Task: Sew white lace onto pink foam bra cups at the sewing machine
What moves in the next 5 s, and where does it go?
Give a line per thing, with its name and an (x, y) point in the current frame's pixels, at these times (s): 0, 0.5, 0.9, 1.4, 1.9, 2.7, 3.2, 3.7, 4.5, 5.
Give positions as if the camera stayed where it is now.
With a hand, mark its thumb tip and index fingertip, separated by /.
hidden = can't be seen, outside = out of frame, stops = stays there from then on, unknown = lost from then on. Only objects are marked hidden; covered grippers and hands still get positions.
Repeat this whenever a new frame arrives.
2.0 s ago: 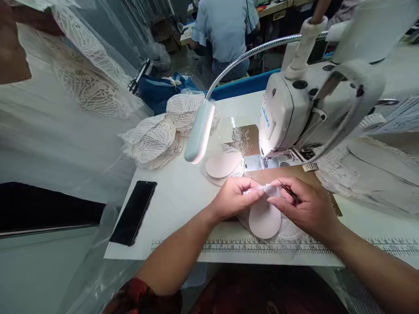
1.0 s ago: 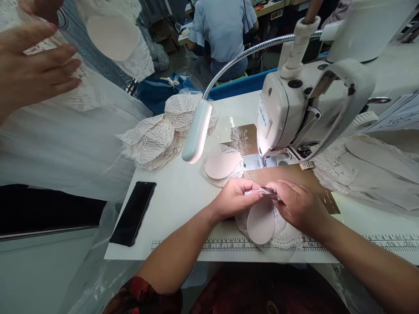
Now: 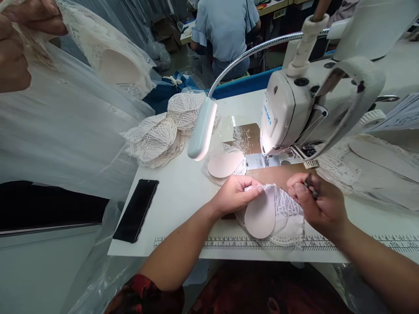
pink foam bra cup with white lace: (268, 214) (259, 222) (261, 219) (258, 216) (256, 212) (250, 220) (262, 210) (259, 197) (261, 200) (257, 196)
dark metal thread snips: (310, 189) (269, 213) (268, 202) (274, 185) (265, 179) (284, 169) (326, 182) stops
left hand: (266, 190)/(263, 194) (255, 196)/(238, 189) (252, 189)/(246, 180) (244, 190)/(249, 180) (246, 182)/(246, 171) (223, 174)/(224, 174) (245, 193)/(236, 193) (261, 169)/(257, 170) (268, 190)/(264, 172) (260, 187)/(264, 172)
right hand: (296, 183)/(292, 191) (269, 212)/(265, 215) (265, 210)/(259, 200) (265, 194)/(260, 188) (262, 186)/(256, 184) (278, 176)/(276, 168) (273, 193)/(271, 197) (286, 186)/(285, 193) (274, 180)/(275, 169) (288, 170)/(274, 167)

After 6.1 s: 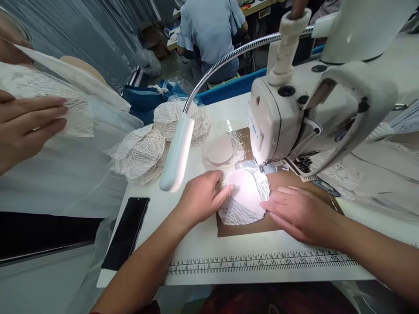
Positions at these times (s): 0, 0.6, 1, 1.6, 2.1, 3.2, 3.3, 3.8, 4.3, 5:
pink foam bra cup with white lace: (244, 196) (244, 196) (246, 195) (244, 190) (250, 189) (252, 196) (251, 195) (251, 195) (249, 192) (246, 183)
left hand: (233, 185)/(225, 184) (246, 192)/(241, 194) (244, 192)/(236, 197) (242, 189)/(238, 192) (246, 180)/(250, 174) (251, 192)/(262, 180) (252, 190)/(261, 179) (252, 188)/(262, 178) (252, 184)/(261, 176) (251, 181)/(257, 168)
right hand: (274, 211)/(262, 210) (276, 197)/(263, 190) (281, 188)/(266, 183) (273, 204)/(261, 199) (273, 204)/(263, 202) (283, 187)/(264, 182) (283, 185)/(264, 180) (282, 186)/(265, 178) (281, 185)/(264, 179) (279, 185)/(261, 177)

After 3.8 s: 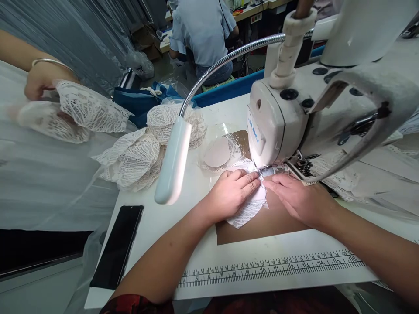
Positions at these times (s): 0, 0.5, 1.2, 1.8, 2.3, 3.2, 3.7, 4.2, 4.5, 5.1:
pink foam bra cup with white lace: (250, 199) (248, 196) (245, 187) (248, 204) (249, 215) (261, 244) (261, 247) (257, 249) (257, 250) (254, 229)
dark metal thread snips: (329, 189) (329, 189) (329, 189) (305, 197) (286, 203) (278, 206) (277, 195) (265, 215) (257, 219) (277, 201)
left hand: (251, 192)/(260, 181) (251, 188)/(259, 179) (250, 185)/(255, 172) (254, 213)/(246, 196) (217, 210)/(214, 209) (251, 226)/(248, 207) (255, 218)/(251, 212) (253, 218)/(258, 211) (254, 217)/(257, 214) (238, 195)/(237, 196)
right hand: (282, 189)/(264, 181) (281, 188)/(263, 182) (278, 188)/(260, 180) (307, 178)/(295, 178) (284, 200)/(278, 193) (263, 212)/(258, 196) (264, 189)/(274, 199) (270, 207)/(263, 207) (261, 216)/(259, 211) (267, 206)/(262, 198)

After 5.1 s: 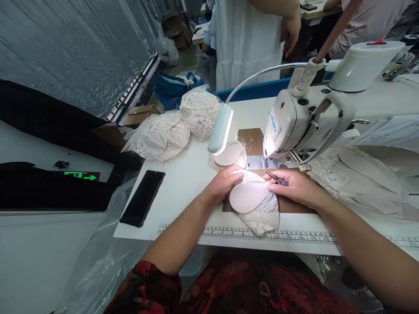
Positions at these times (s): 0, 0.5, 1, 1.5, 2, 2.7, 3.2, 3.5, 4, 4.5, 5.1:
pink foam bra cup with white lace: (254, 201) (256, 198) (254, 197) (254, 197) (258, 200) (265, 198) (257, 194) (252, 187) (255, 183) (255, 180) (253, 175)
dark metal thread snips: (277, 179) (281, 171) (277, 177) (281, 178) (291, 180) (276, 183) (275, 183) (275, 185) (272, 183) (272, 184) (273, 186)
left hand: (247, 173)/(245, 176) (248, 173)/(246, 175) (245, 173)/(245, 174) (247, 173)/(247, 174) (256, 177)/(255, 174) (268, 189)/(268, 177) (256, 185)/(265, 168) (251, 180)/(263, 170) (263, 181)/(266, 169) (261, 178)/(267, 170) (258, 177)/(264, 172)
right hand: (268, 186)/(264, 182) (273, 173)/(275, 183) (273, 180)/(267, 179) (267, 182)/(275, 183) (279, 183)/(284, 188) (277, 183)/(266, 178) (274, 182)/(264, 171) (280, 183)/(265, 173) (276, 183)/(263, 169) (277, 183)/(263, 172) (277, 187)/(263, 177)

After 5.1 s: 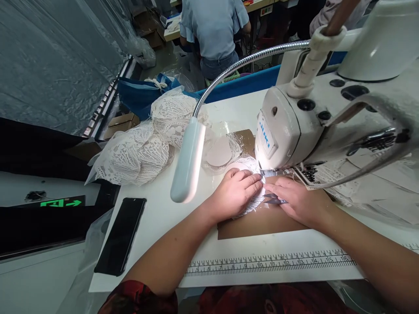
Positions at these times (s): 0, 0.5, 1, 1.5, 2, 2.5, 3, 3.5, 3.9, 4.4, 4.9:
pink foam bra cup with white lace: (249, 187) (247, 178) (249, 214) (282, 251) (301, 265) (302, 261) stops
pink foam bra cup with white lace: (219, 152) (219, 152) (219, 152) (228, 168) (236, 208) (240, 218) (243, 231) (244, 231) (244, 233) (251, 230) (242, 228)
dark metal thread snips: (274, 200) (272, 196) (279, 207) (276, 237) (285, 209) (261, 204) (264, 195) (267, 204) (265, 207) (269, 198) (267, 196)
left hand: (256, 192)/(262, 184) (255, 186)/(260, 175) (263, 232)/(261, 210) (221, 176)/(218, 171) (233, 199)/(233, 191) (245, 216)/(245, 193) (257, 220)/(255, 216) (258, 217)/(256, 215) (258, 218)/(253, 218) (241, 231)/(242, 217) (240, 216)/(239, 207)
right hand: (279, 198)/(262, 188) (280, 192)/(261, 181) (280, 204)/(261, 198) (292, 234)/(288, 243) (275, 214)/(267, 209) (249, 209)/(262, 214) (265, 198)/(256, 196) (259, 210)/(255, 204) (257, 209)/(255, 210) (255, 204)/(265, 213) (252, 207)/(256, 202)

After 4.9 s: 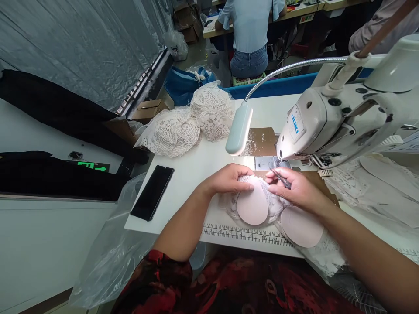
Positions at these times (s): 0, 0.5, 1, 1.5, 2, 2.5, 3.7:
pink foam bra cup with white lace: (304, 229) (304, 229) (304, 229) (304, 229) (304, 229) (305, 229) (137, 99)
pink foam bra cup with white lace: (253, 204) (257, 205) (256, 205) (255, 210) (254, 213) (251, 212) (135, 121)
dark metal thread snips: (282, 179) (279, 177) (273, 183) (273, 185) (271, 182) (324, 209) (209, 117)
left hand: (256, 189)/(255, 185) (268, 188)/(263, 188) (269, 187)/(267, 187) (270, 194)/(261, 195) (271, 192)/(264, 196) (240, 150)/(255, 171) (131, 122)/(131, 122)
right hand: (267, 185)/(270, 183) (272, 180)/(266, 174) (271, 186)/(266, 183) (271, 188)/(267, 187) (271, 183)/(270, 186) (311, 211)/(314, 210) (195, 113)/(188, 106)

